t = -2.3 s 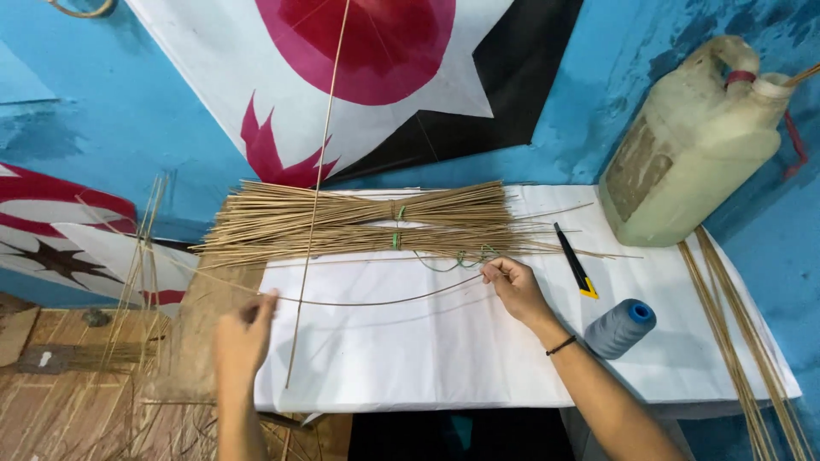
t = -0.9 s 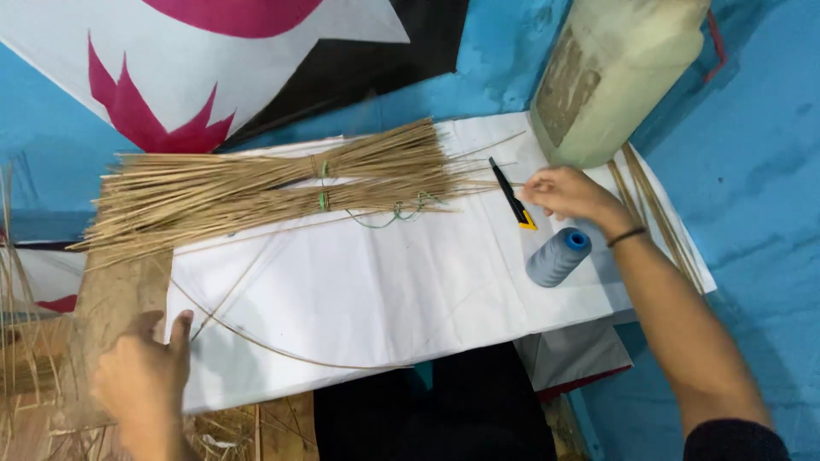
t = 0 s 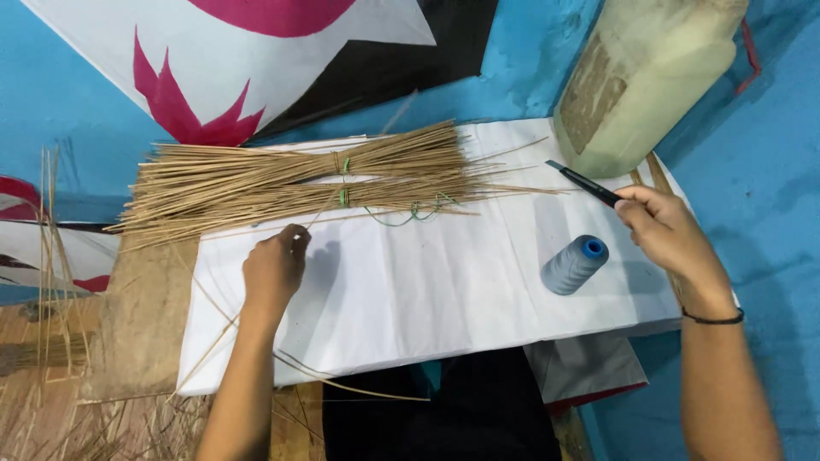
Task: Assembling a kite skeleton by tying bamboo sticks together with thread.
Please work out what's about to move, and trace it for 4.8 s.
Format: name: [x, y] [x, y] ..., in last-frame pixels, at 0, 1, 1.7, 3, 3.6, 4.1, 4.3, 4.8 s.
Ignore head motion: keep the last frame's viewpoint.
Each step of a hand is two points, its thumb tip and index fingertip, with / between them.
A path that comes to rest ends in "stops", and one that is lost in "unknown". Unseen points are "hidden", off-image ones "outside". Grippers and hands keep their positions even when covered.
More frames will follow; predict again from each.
crossed bamboo kite frame: [232, 321] [168, 399] [152, 414] [213, 409] [219, 413] [228, 408] [228, 409] [235, 405]
black and yellow utility knife: [605, 195] [524, 282] [453, 300] [510, 246] [429, 291] [432, 289] [436, 288] [442, 286]
left hand: [298, 238]/[302, 237] [395, 386]/[401, 331] [381, 327]/[378, 319] [386, 280]/[409, 270] [382, 277]/[413, 258] [384, 269]/[417, 256] [383, 270]/[418, 253] [404, 259]/[414, 254]
right hand: [622, 202]/[608, 199] [535, 293]/[518, 280] [447, 310]/[435, 307] [488, 282]/[492, 228] [437, 302]/[417, 284] [443, 298]/[426, 282] [449, 298]/[432, 276] [457, 296]/[442, 274]

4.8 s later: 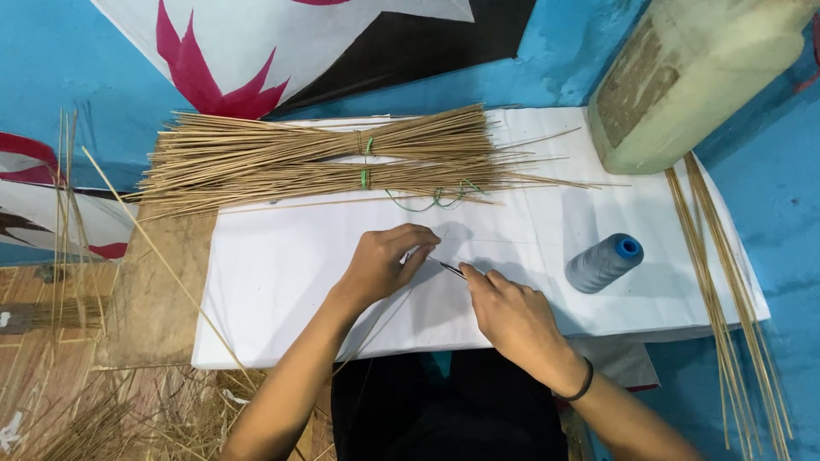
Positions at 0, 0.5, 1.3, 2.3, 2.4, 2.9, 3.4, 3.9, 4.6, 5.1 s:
crossed bamboo kite frame: [254, 384] [260, 383] [260, 389] [258, 382] [259, 383] [263, 382] [263, 384] [265, 384] [258, 395] [397, 381]
black and yellow utility knife: [466, 278] [466, 291] [454, 283] [422, 242] [423, 248] [420, 241] [423, 233] [447, 224] [475, 230] [475, 230]
left hand: [428, 247]/[439, 243] [416, 228]/[419, 214] [406, 223]/[404, 198] [391, 189]/[383, 178] [391, 187]/[383, 177] [403, 194]/[393, 186] [405, 194]/[395, 186] [403, 194]/[391, 185] [369, 183]/[409, 173] [375, 329]/[375, 296]
right hand: [481, 289]/[466, 265] [466, 302]/[456, 276] [463, 294]/[446, 268] [423, 247]/[415, 248] [425, 251]/[420, 251] [417, 244]/[416, 237] [423, 238]/[422, 232] [445, 232]/[447, 227] [373, 293]/[368, 298] [449, 236]/[447, 245]

